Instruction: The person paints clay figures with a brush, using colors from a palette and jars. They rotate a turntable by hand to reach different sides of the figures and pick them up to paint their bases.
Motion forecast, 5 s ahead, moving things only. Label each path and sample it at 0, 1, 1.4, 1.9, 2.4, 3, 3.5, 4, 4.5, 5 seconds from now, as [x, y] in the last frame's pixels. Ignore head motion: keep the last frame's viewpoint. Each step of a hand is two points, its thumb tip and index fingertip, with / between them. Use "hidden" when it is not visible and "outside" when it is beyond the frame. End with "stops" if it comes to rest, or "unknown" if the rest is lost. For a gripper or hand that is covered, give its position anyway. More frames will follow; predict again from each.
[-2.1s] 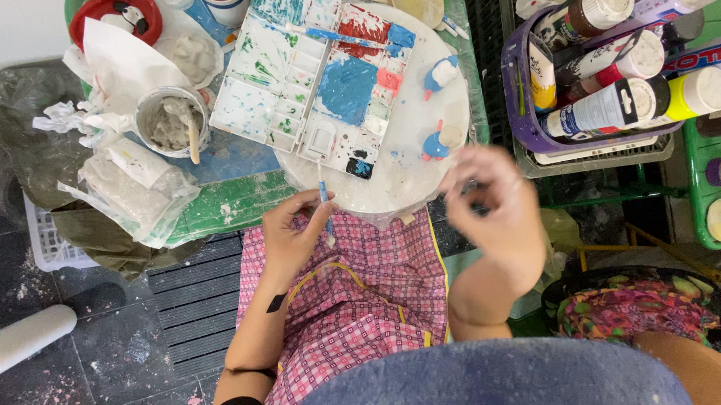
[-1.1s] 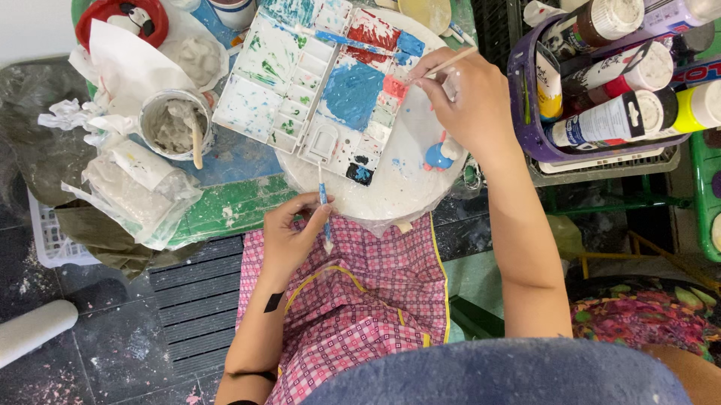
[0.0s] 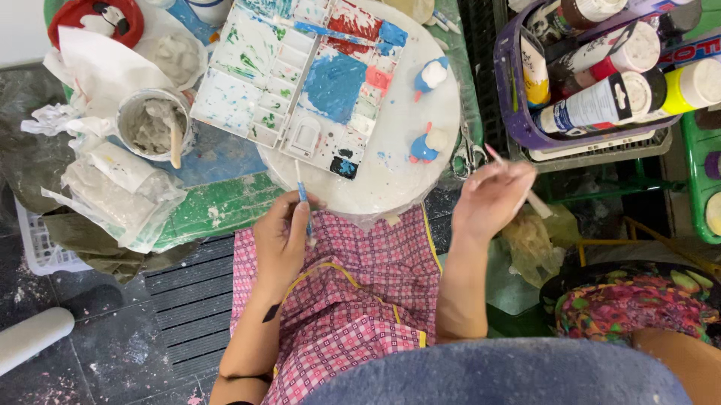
thin wooden paintbrush: [518, 182] [457, 214] [453, 215] [471, 206] [494, 187] [449, 229] [435, 231] stops
blue and white brush: [303, 200] [336, 211] [328, 208] [353, 216] [394, 223] [311, 206] [300, 199] stops
left hand: [304, 206]/[313, 198] [337, 218]/[343, 203] [330, 213]/[338, 200] [352, 224]/[359, 205] [393, 229]/[399, 203] [312, 214]/[319, 205] [301, 206]/[307, 199] [301, 206]/[308, 195] stops
right hand: [530, 169]/[510, 176] [443, 198]/[443, 191] [436, 199]/[437, 193] [461, 191]/[457, 182] [482, 168]/[479, 166] [430, 213]/[435, 202] [411, 217]/[421, 205] stops

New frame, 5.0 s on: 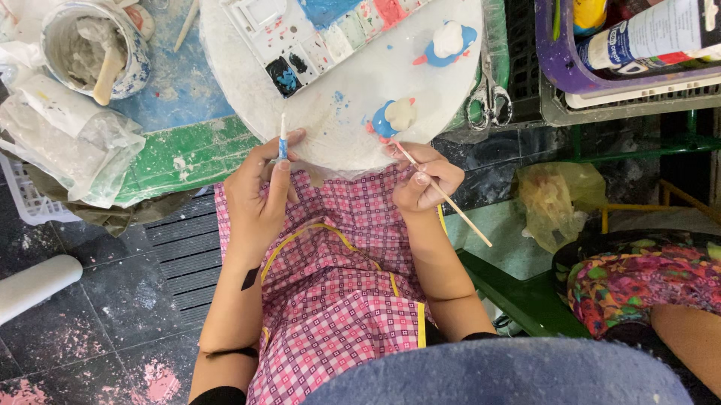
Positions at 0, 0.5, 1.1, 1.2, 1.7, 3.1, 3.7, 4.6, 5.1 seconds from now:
thin wooden paintbrush: [443, 194] [444, 195] [444, 194] [444, 194] [444, 192] [444, 190] [475, 187] [486, 172] [490, 166]
blue and white brush: [283, 152] [283, 152] [283, 152] [284, 151] [285, 152] [286, 151] [285, 152] [352, 181] [362, 184]
left hand: [283, 160]/[292, 146] [285, 161]/[292, 145] [285, 161]/[294, 144] [285, 162]/[294, 146] [286, 161]/[293, 146] [287, 162]/[294, 144] [286, 162]/[293, 147] [351, 190]/[355, 172] [362, 192]/[363, 174]
right hand: [417, 176]/[429, 163] [418, 175]/[429, 164] [418, 175]/[428, 163] [419, 176]/[429, 163] [419, 173]/[428, 161] [421, 170]/[430, 160] [466, 171]/[463, 160] [470, 145]/[472, 142] [472, 138]/[477, 129]

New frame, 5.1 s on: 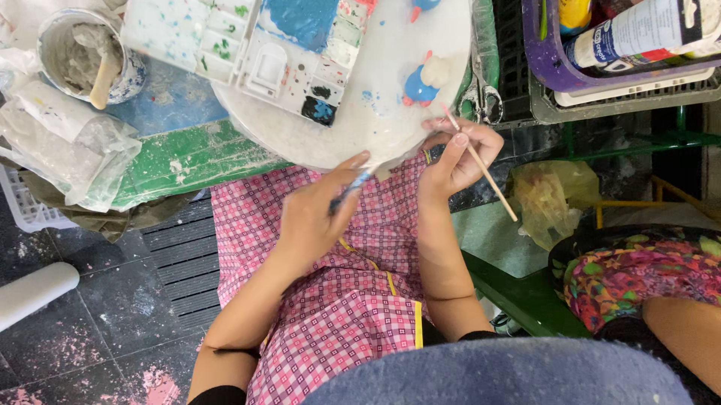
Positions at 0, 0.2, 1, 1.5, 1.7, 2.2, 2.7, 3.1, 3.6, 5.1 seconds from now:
thin wooden paintbrush: [481, 164] [457, 181] [432, 191] [434, 192] [434, 191] [436, 191] [463, 192] [458, 178] [475, 174] [416, 204]
blue and white brush: [355, 185] [318, 175] [286, 165] [287, 164] [287, 163] [289, 163] [289, 161] [304, 167] [285, 179] [294, 187]
left hand: [355, 192]/[356, 174] [318, 186]/[318, 170] [288, 174]/[288, 161] [289, 173]/[289, 160] [289, 174]/[289, 160] [291, 171]/[291, 159] [291, 170]/[292, 157] [304, 177]/[307, 164] [286, 184]/[293, 177] [296, 191]/[294, 183]
right hand: [463, 137]/[468, 129] [433, 162]/[443, 149] [406, 172]/[420, 160] [408, 171]/[422, 162] [407, 172]/[422, 161] [409, 172]/[422, 158] [454, 174]/[461, 166] [445, 155]/[454, 146] [463, 146]/[472, 141] [387, 186]/[405, 175]

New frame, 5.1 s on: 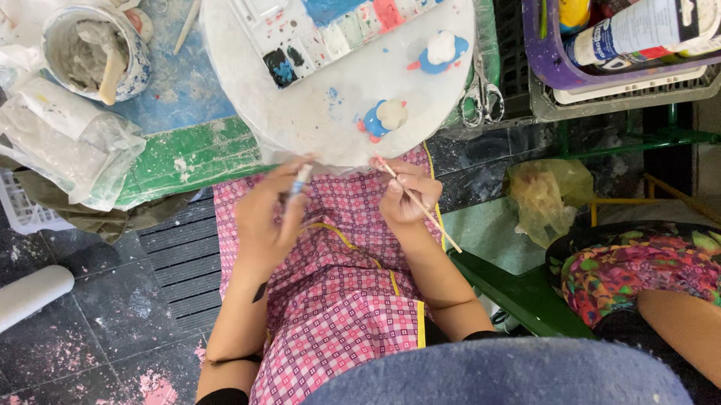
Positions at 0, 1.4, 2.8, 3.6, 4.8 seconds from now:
thin wooden paintbrush: [419, 204] [419, 194] [422, 194] [439, 183] [441, 183]
right hand: [390, 186]/[408, 175] [393, 167]/[410, 163] [397, 169]/[413, 164] [411, 166]/[422, 154] [412, 166]/[421, 154]

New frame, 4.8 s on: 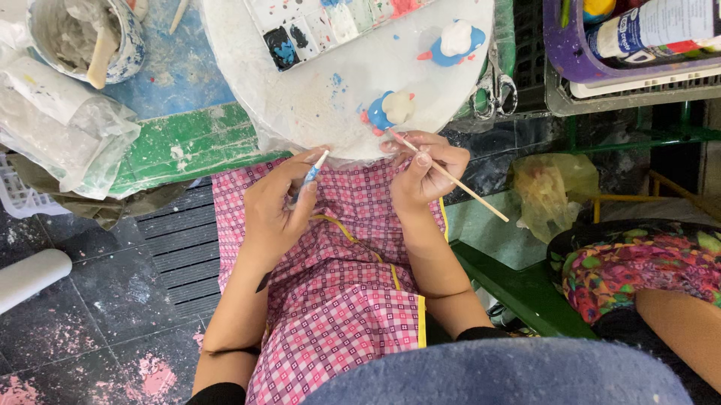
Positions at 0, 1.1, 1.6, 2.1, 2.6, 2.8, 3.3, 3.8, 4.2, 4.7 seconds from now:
thin wooden paintbrush: [449, 177] outside outside outside [515, 156] [467, 186] [451, 187] stops
right hand: [421, 158]/[429, 146] outside outside outside [479, 123]/[485, 122] [435, 167]/[441, 155] [417, 165]/[423, 154] [416, 163]/[424, 153] [419, 162]/[426, 150] [420, 159]/[426, 150]

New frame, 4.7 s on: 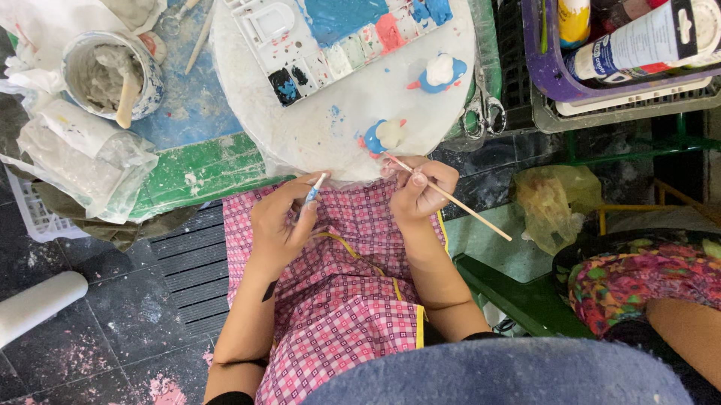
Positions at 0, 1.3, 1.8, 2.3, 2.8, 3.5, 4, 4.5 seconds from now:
thin wooden paintbrush: [451, 198] [449, 197] [479, 195] [506, 179] [483, 142] [469, 65] outside outside
blue and white brush: [312, 195] [312, 196] [309, 194] [285, 200] [277, 182] [298, 179] [303, 180] [292, 182]
round white turntable: [342, 57] [342, 57] [342, 57] [337, 57] [328, 62] stops
left hand: [312, 199]/[312, 193] [316, 195]/[316, 188] [310, 198]/[310, 194] [293, 203]/[297, 198] [282, 190]/[265, 180] [300, 181]/[296, 169] [305, 184]/[302, 171] [293, 180]/[291, 167]
right hand: [417, 175]/[423, 165] [415, 176]/[422, 165] [457, 170]/[464, 164] [462, 178]/[455, 175] [459, 180]/[471, 189] [475, 111]/[488, 115] [296, 28]/[309, 28] outside

